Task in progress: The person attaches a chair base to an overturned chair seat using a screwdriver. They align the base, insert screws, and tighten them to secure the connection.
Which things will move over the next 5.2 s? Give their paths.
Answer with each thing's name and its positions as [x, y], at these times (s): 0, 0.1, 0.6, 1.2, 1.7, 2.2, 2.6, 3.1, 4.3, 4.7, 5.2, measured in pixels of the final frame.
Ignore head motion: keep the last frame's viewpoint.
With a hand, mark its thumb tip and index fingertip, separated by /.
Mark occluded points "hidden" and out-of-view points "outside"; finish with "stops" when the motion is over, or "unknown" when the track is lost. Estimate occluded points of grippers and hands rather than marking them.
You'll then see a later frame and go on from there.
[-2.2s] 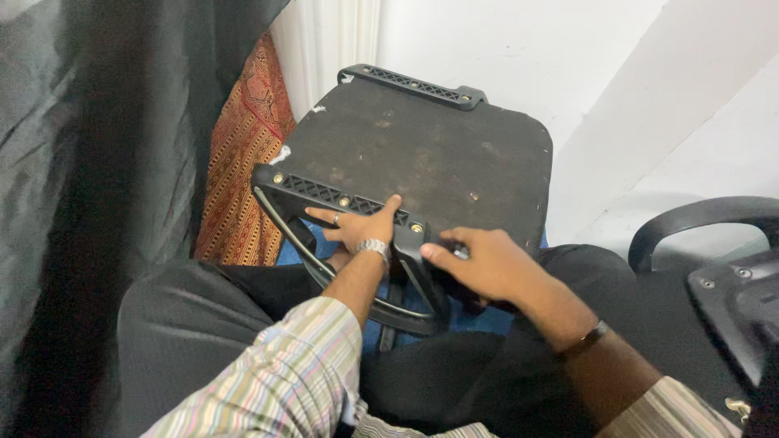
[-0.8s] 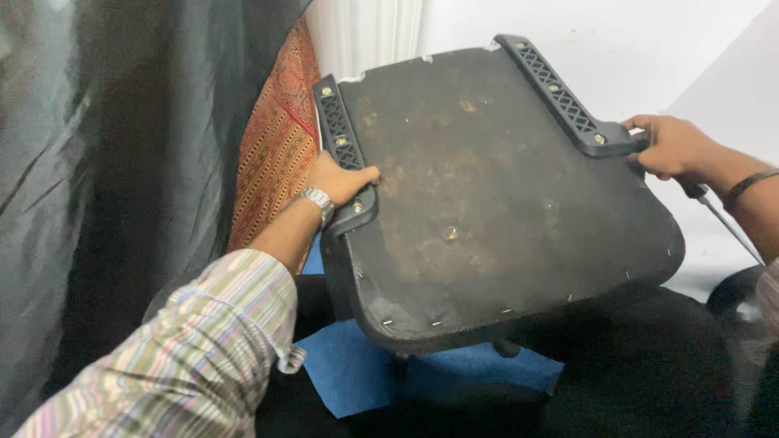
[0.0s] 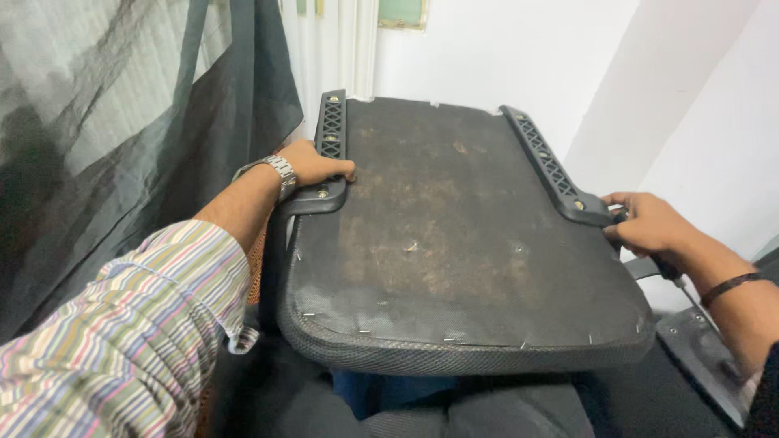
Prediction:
black chair seat with armrests: [450, 231] [446, 233] [456, 270] [447, 279] [449, 285] [452, 281] [439, 294] [433, 275] stops
large black-handled screwdriver: [677, 280] [675, 288] hidden hidden hidden [682, 327] [673, 290] [471, 172] [424, 208] [425, 199] [418, 153]
chair base with column and mounting plate: [457, 147] [457, 147] [457, 147] [457, 147] [457, 147] [457, 147] [457, 147] [457, 147] [473, 151] [462, 131] [471, 110]
left hand: [349, 176]/[322, 176] [348, 175]/[322, 176] [345, 208]/[321, 209] [343, 226]/[322, 212] [346, 221]/[305, 194] [367, 222]/[326, 195] [406, 249]/[379, 215] [485, 160]/[482, 176] [437, 183]/[429, 199] [448, 182]/[439, 192] [435, 131]/[437, 164]
right hand: [608, 233]/[597, 210] [611, 240]/[601, 211] [623, 268]/[620, 236] [627, 285]/[616, 253] [612, 280]/[602, 250] [612, 284]/[609, 250] [587, 264]/[581, 233] [472, 92]/[473, 104] [493, 174]/[495, 164] [476, 130]/[483, 123] [520, 97]/[527, 100]

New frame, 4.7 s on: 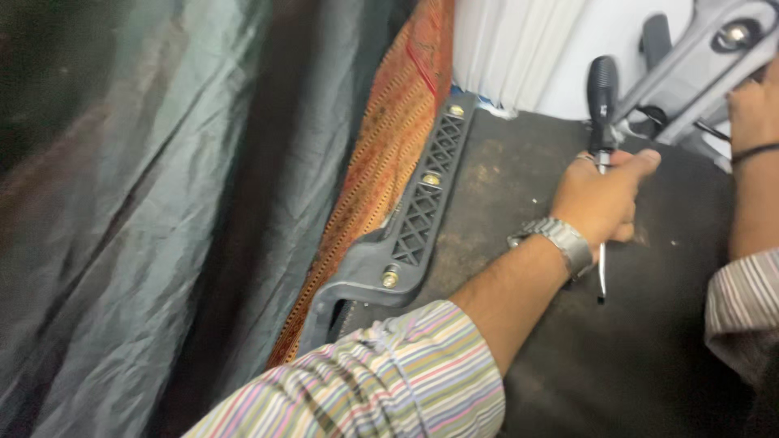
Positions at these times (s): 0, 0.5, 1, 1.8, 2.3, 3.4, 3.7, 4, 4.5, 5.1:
large black-handled screwdriver: [602, 170] [614, 85] outside [609, 12] [495, 114] [444, 161] [483, 112] [491, 145] [513, 122] [537, 130]
chair base with column and mounting plate: [718, 55] outside outside outside outside [757, 148] [748, 247] [723, 234] [752, 248] [764, 263]
left hand: [662, 154]/[635, 164] [672, 50]/[639, 110] outside outside [499, 60]/[519, 95] [459, 87]/[439, 147] [520, 40]/[507, 105] [522, 75]/[516, 133] [539, 52]/[544, 107] [550, 80]/[561, 125]
right hand: [706, 46]/[723, 34] outside outside outside [691, 174]/[720, 170] outside/[721, 3] outside/[741, 39] outside/[731, 68] outside/[770, 90] outside

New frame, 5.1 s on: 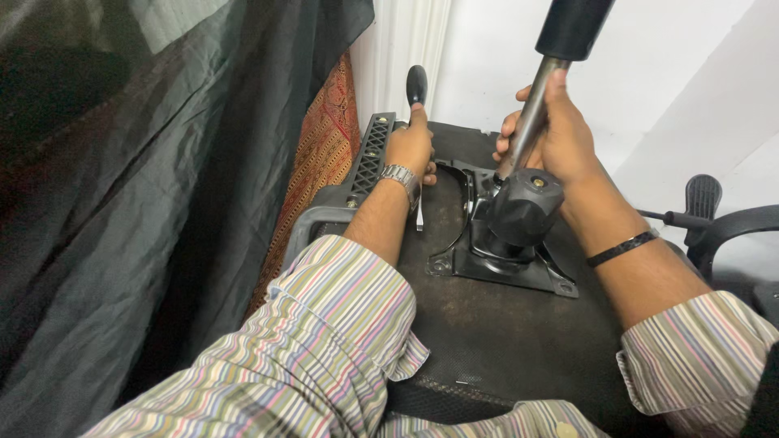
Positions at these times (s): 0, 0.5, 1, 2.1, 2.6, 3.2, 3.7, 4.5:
large black-handled screwdriver: [417, 140] [417, 142] [486, 119] [496, 136] [494, 115] [526, 62] [551, 48] [406, 61]
chair base with column and mounting plate: [517, 158] [504, 164] [507, 160] [513, 176] [506, 161] [508, 161] [509, 165] [503, 166]
left hand: [416, 106]/[433, 137] [417, 113]/[419, 139] [489, 103]/[500, 130] [518, 113]/[511, 136] [512, 52]/[519, 64] [574, 12]/[557, 26] [585, 10]/[555, 44] outside
right hand: [566, 70]/[522, 97] [592, 135]/[582, 143] [556, 187]/[543, 176] [546, 196]/[543, 182] [543, 183]/[545, 184] [550, 190]/[560, 207] [546, 193]/[560, 208] [538, 192]/[558, 210]

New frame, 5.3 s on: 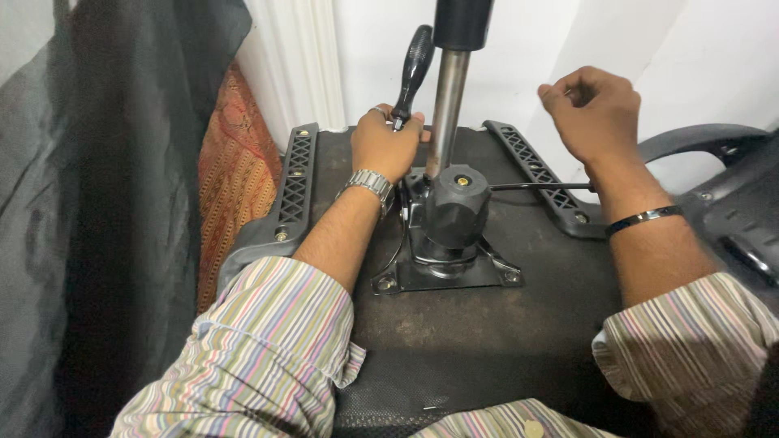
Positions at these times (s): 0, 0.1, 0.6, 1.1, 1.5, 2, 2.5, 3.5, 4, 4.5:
large black-handled screwdriver: [398, 125] [405, 121] [411, 122] [413, 126] [412, 126] [414, 124] [409, 126] [411, 123] [408, 123] [400, 119]
bunch of brass screws: hidden hidden [703, 298] [703, 298] [701, 301] [726, 305] [730, 316] [773, 285] [651, 290] [464, 296]
left hand: [420, 113]/[411, 124] [428, 107]/[417, 124] [434, 104]/[420, 121] [433, 105]/[421, 122] [435, 108]/[424, 128] [435, 106]/[425, 125] [431, 107]/[422, 128] [431, 104]/[422, 124] [428, 104]/[419, 123] [420, 104]/[408, 121]
right hand: [545, 93]/[554, 100] [585, 87]/[597, 85] [675, 224]/[684, 227] [704, 310]/[723, 296] [707, 313]/[705, 301] [728, 309]/[737, 303] [733, 314]/[740, 311] [755, 307]/[766, 291] [641, 194]/[649, 209] [467, 313]/[444, 290]

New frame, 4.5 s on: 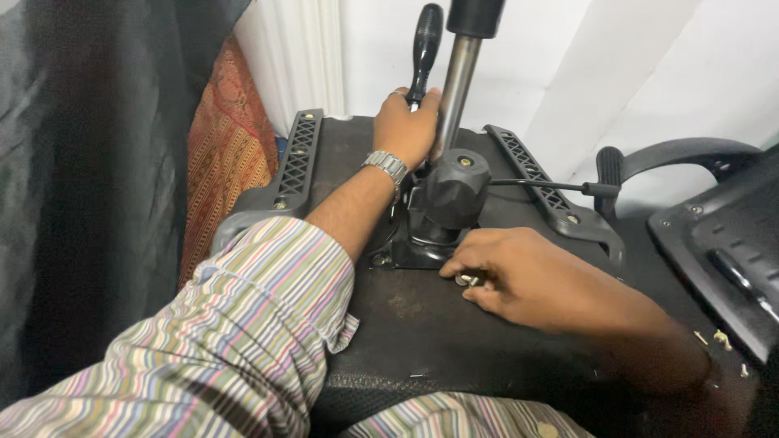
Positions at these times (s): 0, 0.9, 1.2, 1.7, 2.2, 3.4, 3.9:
brass screw with washer: [722, 338] hidden hidden hidden [760, 322] [512, 253] [505, 257]
right hand: [468, 297]/[447, 274] [529, 266]/[512, 229] [713, 234]/[709, 232] [727, 337]/[732, 327] [735, 314]/[745, 320] [522, 249]/[507, 249] [517, 251]/[506, 256]

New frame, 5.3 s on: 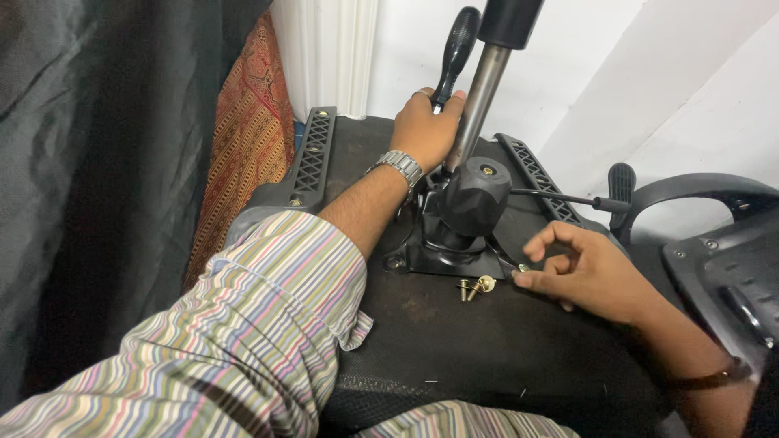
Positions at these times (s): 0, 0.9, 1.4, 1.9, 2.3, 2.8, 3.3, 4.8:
brass screw with washer: [486, 283] [492, 286] [536, 124] hidden hidden hidden hidden hidden
left hand: [460, 96]/[448, 115] [465, 92]/[451, 115] [456, 82]/[447, 99] [460, 80]/[452, 104] [463, 80]/[452, 99] stops
right hand: [522, 280]/[532, 259] [498, 295]/[490, 273] [535, 129]/[534, 118] [482, 167]/[487, 158] [483, 165]/[484, 160] [481, 157]/[489, 158] [480, 163]/[489, 156] [475, 162]/[486, 156]

